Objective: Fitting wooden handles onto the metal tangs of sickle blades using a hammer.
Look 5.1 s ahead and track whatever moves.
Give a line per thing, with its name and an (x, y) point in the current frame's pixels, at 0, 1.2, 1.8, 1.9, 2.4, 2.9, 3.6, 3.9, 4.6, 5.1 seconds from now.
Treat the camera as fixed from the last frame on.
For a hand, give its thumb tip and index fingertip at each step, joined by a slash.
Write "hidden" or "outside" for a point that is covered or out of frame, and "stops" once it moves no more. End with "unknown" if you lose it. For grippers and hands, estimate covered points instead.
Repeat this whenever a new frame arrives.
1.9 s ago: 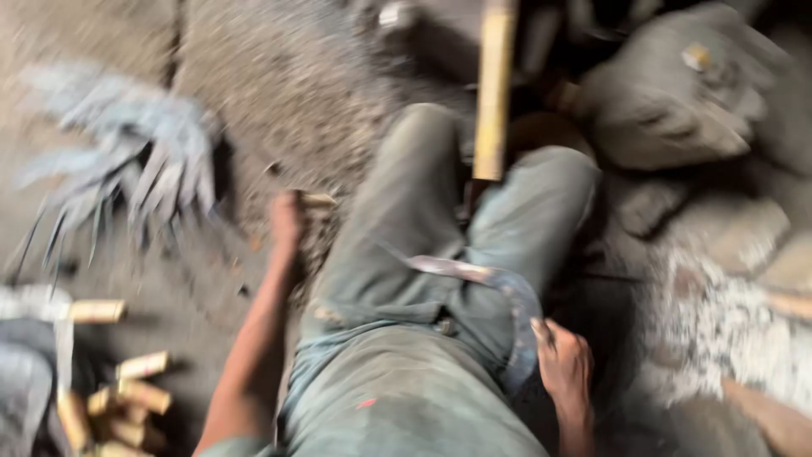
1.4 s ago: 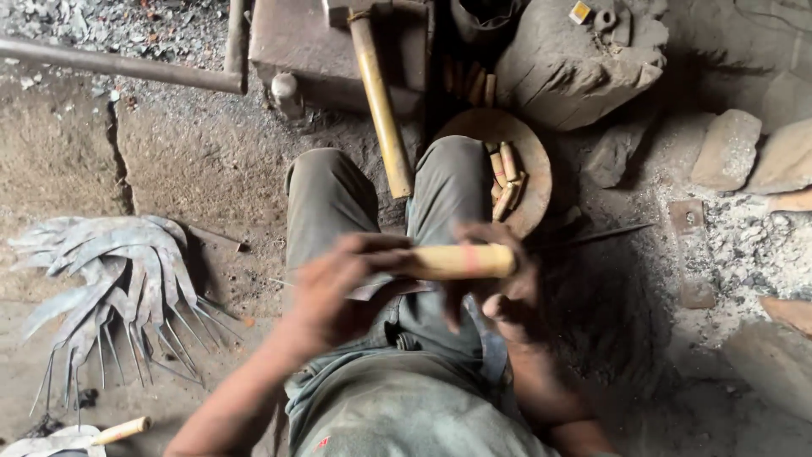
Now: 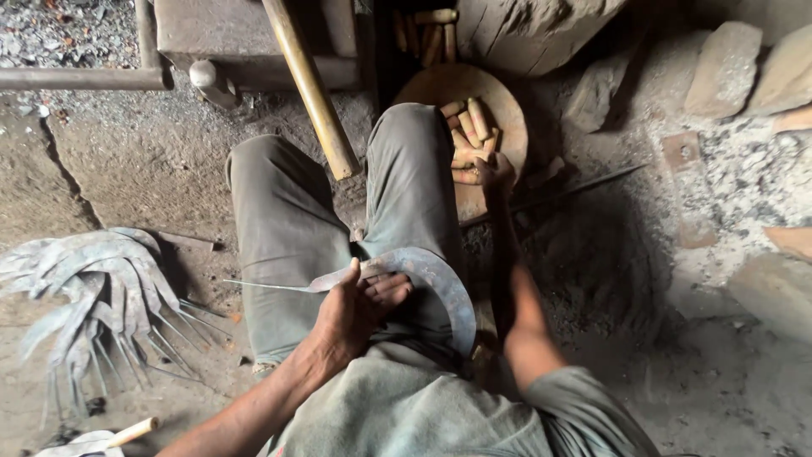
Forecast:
curved steel sickle blade: (434, 272) (250, 368) (276, 352) (281, 345) (290, 336) (279, 328) (217, 347) outside (91, 17) (120, 19)
short wooden handle: (487, 152) (530, 65) (494, 69) (490, 68) (419, 136) (366, 135) (238, 208) hidden (105, 12) (121, 42)
left hand: (353, 258)/(388, 266) (259, 363)/(256, 321) (275, 347)/(267, 355) (277, 344)/(265, 354) (289, 337)/(283, 344) (289, 319)/(288, 319) (264, 308)/(273, 316) (146, 251)/(138, 260) (143, 22)/outside (154, 18)/(154, 49)
right hand: (478, 157)/(486, 159) outside/(558, 25) outside/(531, 15) outside/(535, 15) (464, 9)/(449, 57) (356, 25)/(374, 76) (161, 133)/(207, 141) unknown

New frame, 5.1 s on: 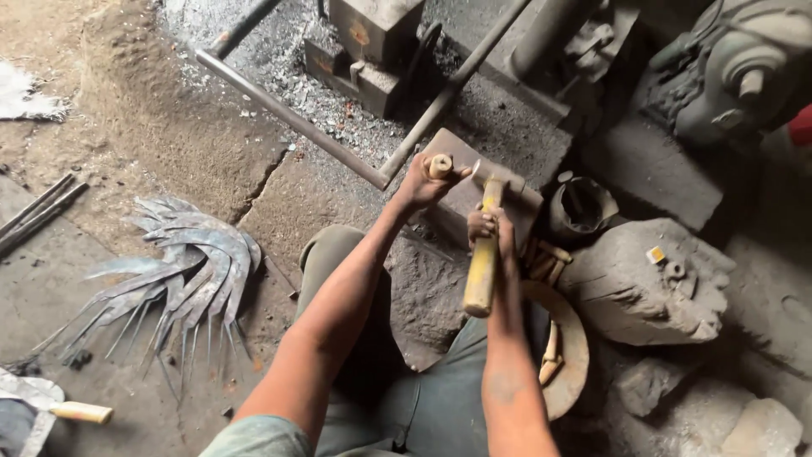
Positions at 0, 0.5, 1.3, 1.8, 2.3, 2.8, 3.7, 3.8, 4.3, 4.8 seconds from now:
curved steel sickle blade: (472, 170) (439, 185) (391, 207) (412, 232) (430, 254) hidden hidden hidden hidden hidden
short wooden handle: (439, 166) (447, 173) (450, 172) (451, 168) (460, 176) (455, 195) (467, 192) (468, 194) (468, 185) (461, 194)
hammer with yellow handle: (486, 237) (546, 257) (428, 240) (449, 286) (493, 266) (528, 224) (582, 234) (626, 228) (484, 262) (461, 306)
left hand: (469, 172)/(450, 180) (471, 173)/(457, 180) (466, 177)/(460, 180) (474, 178)/(465, 174) (471, 183)/(471, 189) (462, 201)/(447, 205) (487, 200)/(472, 210) (488, 200)/(474, 203) (479, 195)/(472, 194) (468, 194)/(467, 190)
right hand: (494, 206)/(484, 204) (590, 205)/(589, 182) (538, 166)/(535, 177) (469, 237)/(470, 246) (482, 223)/(483, 239) (518, 203)/(498, 221) (646, 212)/(601, 206) (719, 218)/(647, 208) (549, 203)/(534, 228) (503, 244)/(501, 253)

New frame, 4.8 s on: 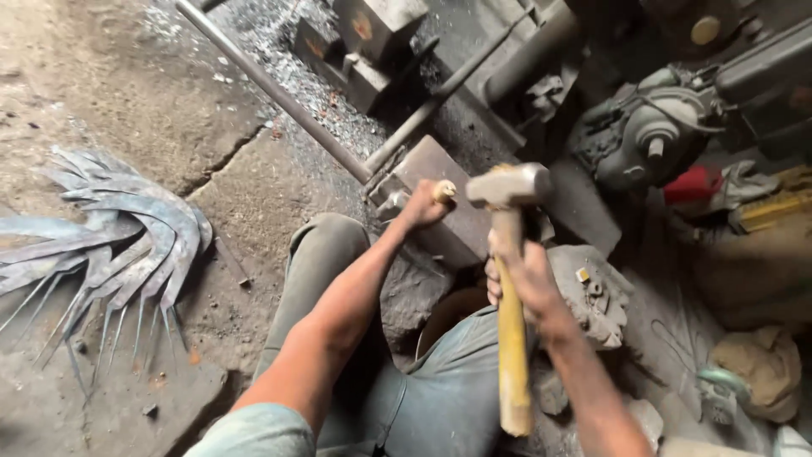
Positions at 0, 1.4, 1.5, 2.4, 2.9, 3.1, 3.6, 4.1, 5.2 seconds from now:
curved steel sickle blade: hidden (316, 275) (316, 285) (338, 303) (336, 297) (335, 292) (349, 304) (294, 314) (424, 321)
short wooden handle: (443, 192) (430, 198) (426, 204) (435, 204) (434, 201) (432, 197) (425, 196) (395, 199) (496, 155)
hammer with yellow handle: (510, 286) (499, 231) (483, 243) (522, 224) (503, 228) (478, 243) (470, 257) stops
left hand: (449, 193)/(449, 189) (422, 201)/(412, 222) (420, 207)/(406, 230) (427, 211)/(415, 234) (422, 208)/(412, 229) (423, 206)/(411, 226) (416, 209)/(389, 219) (358, 226)/(347, 253) (418, 268)/(422, 262)
right hand: (496, 242)/(489, 251) (499, 213)/(490, 229) (485, 223)/(477, 238) (521, 213)/(506, 230) (499, 217)/(492, 237) (468, 227)/(467, 244) (470, 234)/(461, 255) (470, 237)/(465, 261) (474, 228)/(462, 239)

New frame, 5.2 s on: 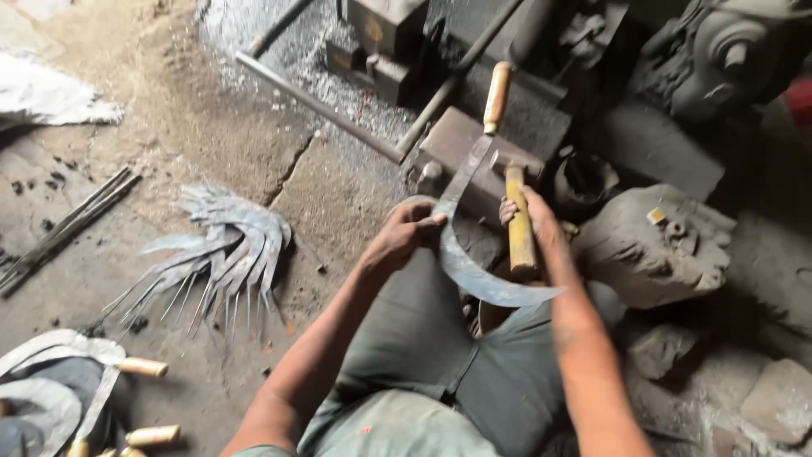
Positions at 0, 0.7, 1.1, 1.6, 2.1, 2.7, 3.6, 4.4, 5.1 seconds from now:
curved steel sickle blade: (457, 264) (457, 234) (461, 238) (459, 220) (371, 191) (436, 148) (427, 147) (432, 145) (438, 146)
short wooden handle: (497, 95) (496, 135) (498, 135) (489, 131) (460, 131) (434, 250) (399, 243) (385, 240) (379, 237)
hammer with yellow handle: (518, 213) (517, 216) (555, 161) (517, 209) (497, 222) (478, 223) (461, 211) (486, 155) (471, 156)
left hand: (443, 216)/(448, 211) (475, 194)/(485, 224) (472, 204)/(467, 222) (462, 192)/(468, 203) (387, 152)/(396, 151) (402, 164)/(393, 164) (409, 199)/(409, 217) (404, 204)/(401, 229) (407, 204)/(392, 233)
right hand: (516, 184)/(506, 198) (506, 188)/(510, 202) (545, 153)/(556, 172) (507, 182)/(513, 193) (491, 191)/(519, 177) (419, 228)/(427, 237) (446, 198)/(450, 206) (456, 161)/(461, 164) (468, 155)/(471, 159)

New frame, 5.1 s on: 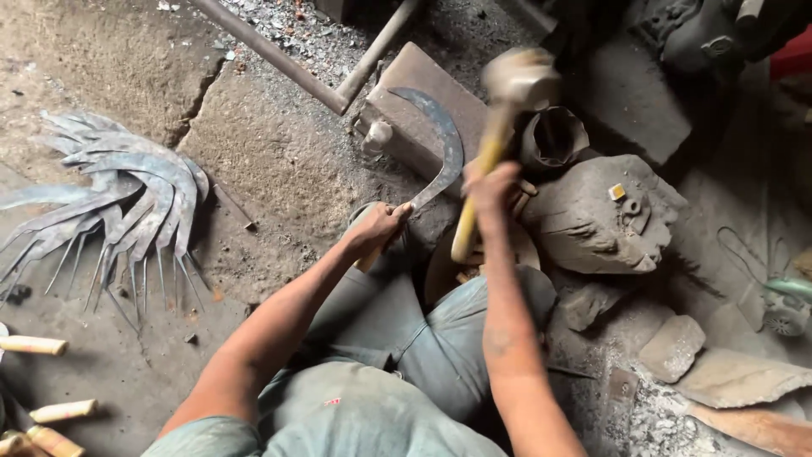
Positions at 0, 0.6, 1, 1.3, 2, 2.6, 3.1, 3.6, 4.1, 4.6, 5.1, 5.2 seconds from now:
curved steel sickle blade: (450, 137) (440, 116) (466, 129) (435, 131) (439, 123) (442, 121) (439, 112) (430, 109) (410, 103) (398, 96) (200, 95) (154, 133)
short wooden handle: (381, 241) (380, 245) (374, 224) (382, 233) (385, 232) (396, 241) (400, 234) (401, 235) (394, 236) (388, 233) (234, 237) (201, 267)
hammer with yellow handle: (490, 155) (459, 164) (495, 189) (557, 169) (519, 157) (539, 151) (510, 149) (512, 146) (494, 152) (474, 171) (474, 171) (477, 160)
left hand: (412, 204)/(395, 236) (414, 207)/(400, 237) (410, 209)/(387, 212) (401, 182)/(400, 210) (404, 178)/(399, 208) (396, 192)/(397, 222) (393, 183)/(395, 213) (392, 184)/(393, 214) (380, 180)/(386, 211) (375, 175)/(383, 206) (260, 194)/(254, 199) (230, 215)/(221, 221)
right hand: (488, 156)/(491, 161) (448, 165)/(457, 167) (479, 186)/(485, 188) (526, 171)/(534, 173) (490, 162)/(496, 171) (508, 152)/(517, 159) (493, 152)/(507, 164) (490, 152)/(509, 156) (475, 158)/(490, 160) (463, 169)/(470, 172) (455, 176)/(464, 169) (458, 164)/(472, 157)

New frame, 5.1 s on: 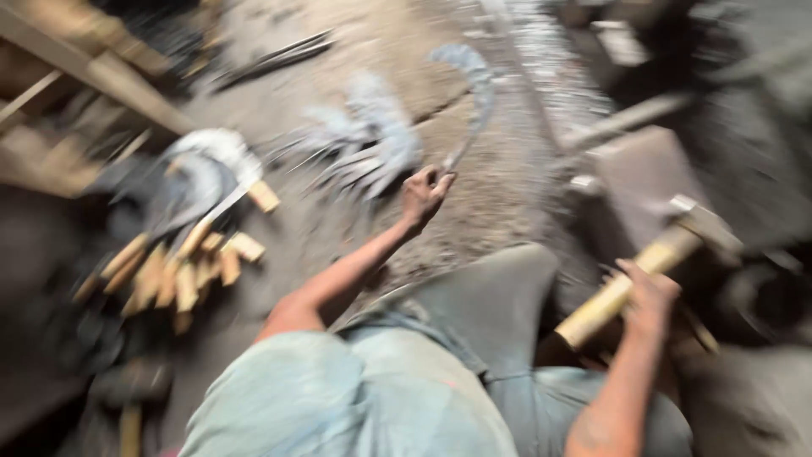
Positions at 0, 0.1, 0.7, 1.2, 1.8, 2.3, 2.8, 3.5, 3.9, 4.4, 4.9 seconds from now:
curved steel sickle blade: (480, 79) (431, 89) (241, 179) stops
short wooden handle: (431, 188) (390, 196) (284, 233) stops
hammer with yellow handle: (644, 269) (652, 263) (663, 267) (670, 280) (660, 287) outside (773, 325) outside outside (758, 325) (741, 292)
curved steel sickle blade: hidden hidden (409, 132) (409, 132) (402, 141) (616, 182) (686, 231) (674, 223) (668, 220) (658, 225) (660, 244)
left hand: (452, 173)/(443, 175) (419, 176)/(408, 177) (254, 196)/(252, 196) (393, 202)/(378, 190) (412, 196)/(405, 206) (549, 228)/(537, 250) (615, 264)/(603, 281) (609, 256)/(593, 267) (605, 246)/(584, 259) (595, 250)/(575, 266) (588, 267)/(570, 279)
right hand: (622, 261)/(635, 261) (630, 254)/(649, 257) (646, 255)/(663, 265) (681, 262)/(660, 264) (668, 270)/(663, 278) outside (707, 297)/(706, 308) (739, 302)/(740, 313) (741, 304)/(748, 313) (696, 315)/(695, 329) (683, 288)/(688, 297)

